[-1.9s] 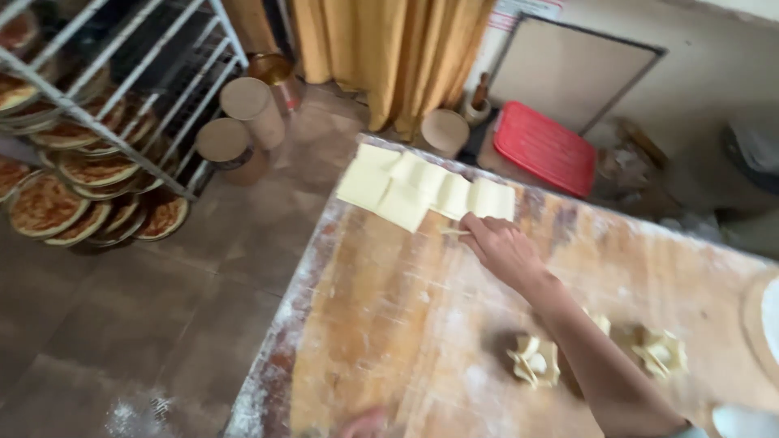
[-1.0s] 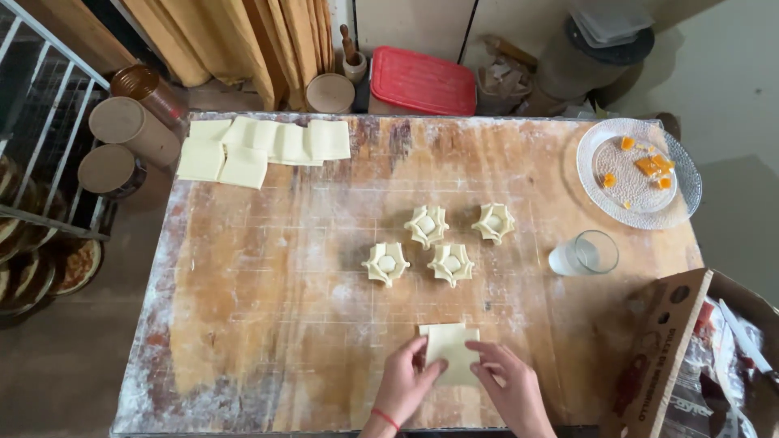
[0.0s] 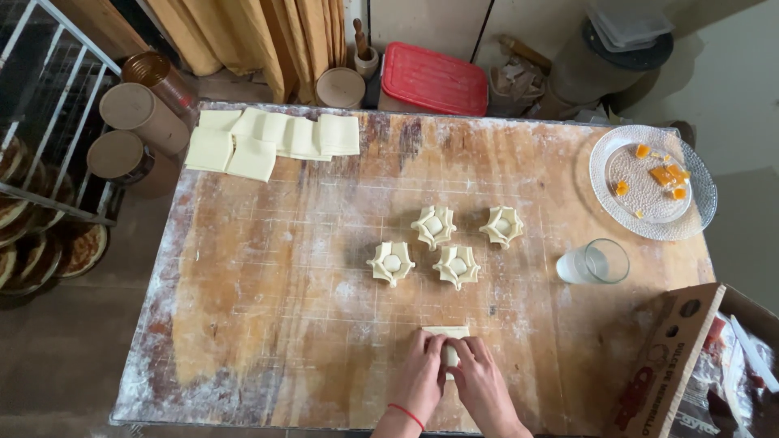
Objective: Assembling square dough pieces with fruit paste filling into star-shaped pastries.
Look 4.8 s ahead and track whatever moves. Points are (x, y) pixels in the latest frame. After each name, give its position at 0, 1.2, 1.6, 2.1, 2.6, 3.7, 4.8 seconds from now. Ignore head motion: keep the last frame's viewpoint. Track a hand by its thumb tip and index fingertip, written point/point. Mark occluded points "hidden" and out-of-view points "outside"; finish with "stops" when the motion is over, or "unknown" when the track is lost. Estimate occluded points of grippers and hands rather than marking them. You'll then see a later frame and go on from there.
dough square shaped into a star pastry: (448, 350) (447, 349) (450, 351) (450, 357) (475, 364) (477, 370) (472, 383)
left hand: (440, 367)/(445, 339) (435, 362)/(440, 333) (419, 347)/(428, 319) (433, 353)/(436, 325) (456, 365)/(463, 337) (453, 394)/(457, 376) (455, 403)/(438, 347)
right hand: (453, 371)/(450, 339) (457, 360)/(447, 336) (478, 347)/(464, 321) (465, 350)/(467, 336) (510, 385)/(499, 367) (494, 393)/(495, 375) (493, 399)/(495, 365)

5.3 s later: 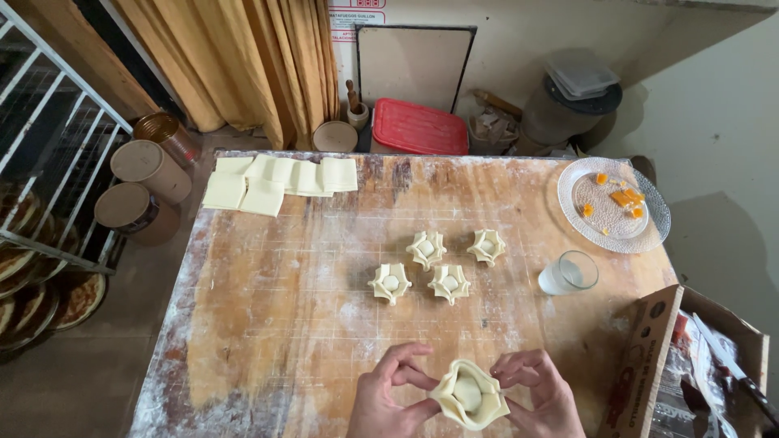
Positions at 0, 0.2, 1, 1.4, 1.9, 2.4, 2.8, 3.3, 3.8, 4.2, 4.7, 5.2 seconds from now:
dough square shaped into a star pastry: (469, 394) (469, 399) (447, 378) (459, 373) (433, 368) (429, 369) (429, 369) (427, 363) (349, 271) (332, 256) stops
flat dough square: (338, 174) (338, 174) (338, 174) (338, 174) (338, 174) (338, 174) (338, 174) (338, 174) (338, 174) (338, 174) (340, 165) (371, 222)
left hand: (448, 406)/(430, 350) (449, 409)/(434, 360) (424, 352)/(448, 349) (426, 360)/(444, 340) (417, 381)/(422, 368) (410, 378)/(410, 373) (410, 373)/(408, 351) (404, 363)/(407, 347) (336, 281)/(330, 265) (321, 275)/(315, 256) (289, 337)/(280, 321) (306, 295)/(345, 297)
right hand: (495, 401)/(506, 371) (491, 398)/(508, 381) (488, 390)/(488, 360) (483, 391)/(485, 378) (453, 383)/(448, 369) (450, 381)/(449, 372) (452, 376)/(452, 356) (449, 367)/(450, 353) (372, 272)/(368, 256) (363, 235)/(355, 227) (343, 159)/(339, 148) (350, 204)/(345, 193)

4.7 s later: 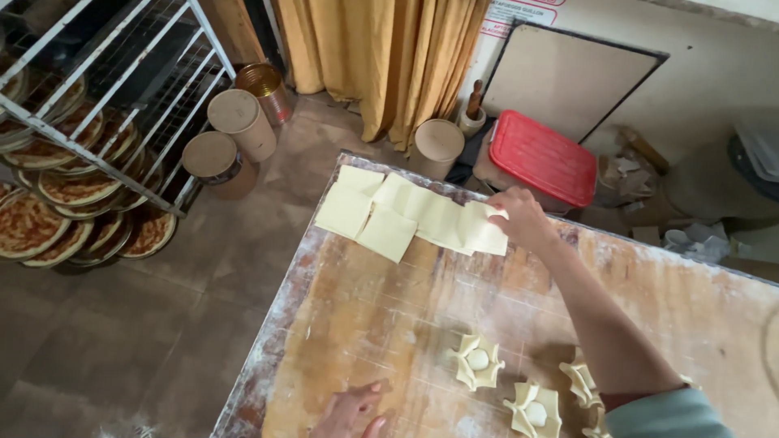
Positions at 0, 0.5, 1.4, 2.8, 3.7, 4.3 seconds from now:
flat dough square: (487, 226) (515, 315) outside stops
left hand: (381, 413)/(374, 390) (434, 405)/(473, 412) outside outside outside outside
right hand: (493, 221)/(491, 205) (539, 332)/(536, 316) outside outside outside outside

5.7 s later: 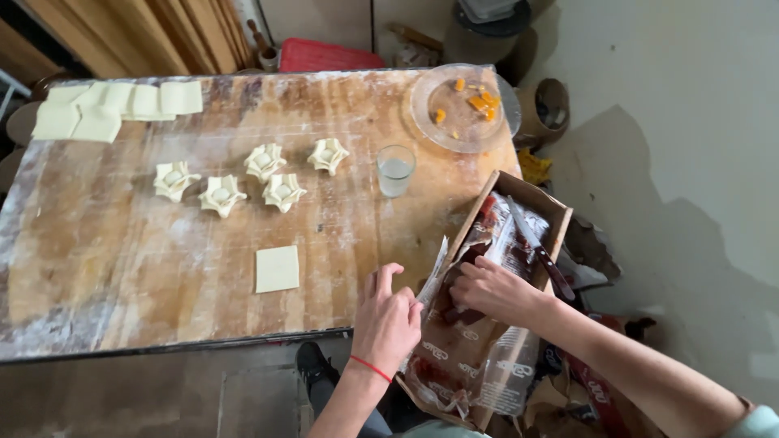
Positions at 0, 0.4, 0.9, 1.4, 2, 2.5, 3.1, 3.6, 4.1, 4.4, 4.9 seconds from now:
dark red fruit paste cube: hidden hidden hidden hidden hidden hidden (473, 203) (282, 274) (287, 269) stops
knife with dark handle: (538, 249) (538, 249) (537, 242) (539, 249) (526, 264) (520, 263) (549, 279) (595, 289) (601, 288) (598, 284) (639, 293)
clear printed plastic wrapper: (469, 310) (469, 310) (498, 292) stops
left hand: (418, 306)/(410, 307) (416, 306)/(406, 309) (484, 291)/(482, 251) (507, 250)/(500, 230) (504, 244)/(498, 230) (502, 242)/(496, 232) (473, 218)/(465, 208) (284, 281)/(279, 272) (291, 284)/(288, 263) (457, 316)/(448, 308) (454, 313)/(454, 310)
right hand: (478, 299)/(468, 293) (471, 295)/(470, 292) (527, 254)/(522, 240) (538, 261)/(557, 237) (536, 307)/(542, 273) (531, 305)/(533, 271) (557, 311)/(563, 277) (600, 329)/(612, 298) (603, 327)/(618, 297) (603, 325)/(622, 293) (635, 338)/(663, 305)

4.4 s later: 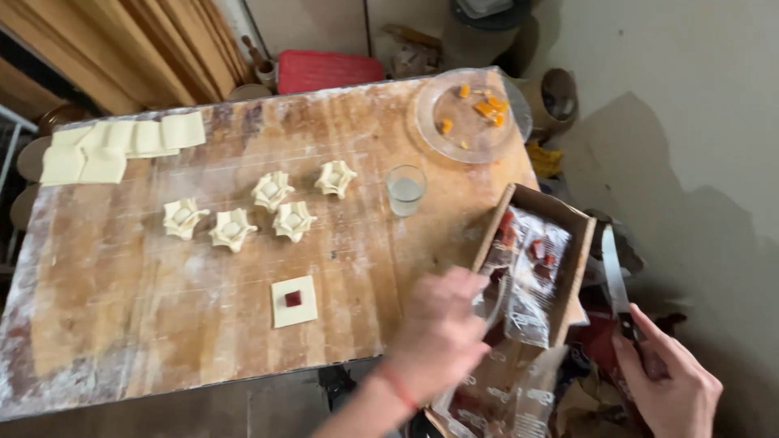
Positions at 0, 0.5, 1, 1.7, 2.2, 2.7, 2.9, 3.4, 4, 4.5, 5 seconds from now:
flat dough square: (184, 130) (184, 130) (184, 130) (184, 130) (184, 130) (184, 130) (184, 130) (184, 130) (184, 130) (184, 130) (206, 138)
small dark red fruit paste piece: hidden hidden hidden (470, 361) (289, 298) (295, 295) (296, 295) (294, 297) (290, 298) (303, 300) (303, 300)
knife with dark handle: (618, 298) (661, 307) (668, 309) (663, 314) (598, 281) (585, 282) (580, 282) (549, 279) (540, 290) hidden hidden
clear printed plastic wrapper: (514, 310) (514, 304) (505, 303) (551, 258) stops
left hand: (473, 342)/(462, 334) (468, 334)/(469, 331) (469, 338)/(462, 327) (471, 379)/(469, 358) (291, 308)/(280, 301) (301, 306)/(289, 291) (299, 304)/(296, 291) (301, 309)/(300, 289) (295, 309)/(291, 295) (268, 322)/(258, 271) (176, 365)/(164, 349)
right hand: (626, 342)/(645, 308) (663, 357)/(690, 321) (668, 356)/(695, 322) (664, 357)/(688, 322) (620, 322)/(634, 289) unknown

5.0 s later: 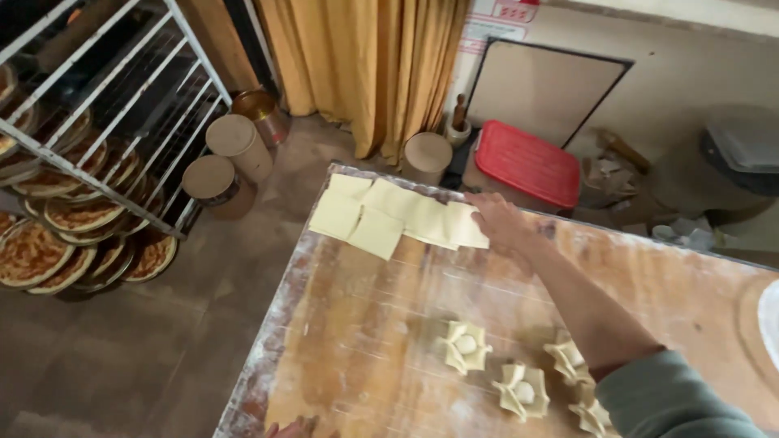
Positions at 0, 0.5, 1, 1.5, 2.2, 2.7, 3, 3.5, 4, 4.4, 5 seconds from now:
flat dough square: (467, 224) (458, 218) (564, 434) outside outside outside outside outside outside outside outside
left hand: (318, 433)/(309, 406) (328, 420)/(331, 394) outside/(536, 403) outside outside outside outside outside outside outside outside
right hand: (473, 216)/(467, 195) (468, 215)/(467, 200) outside/(579, 421) outside outside outside outside outside outside outside outside

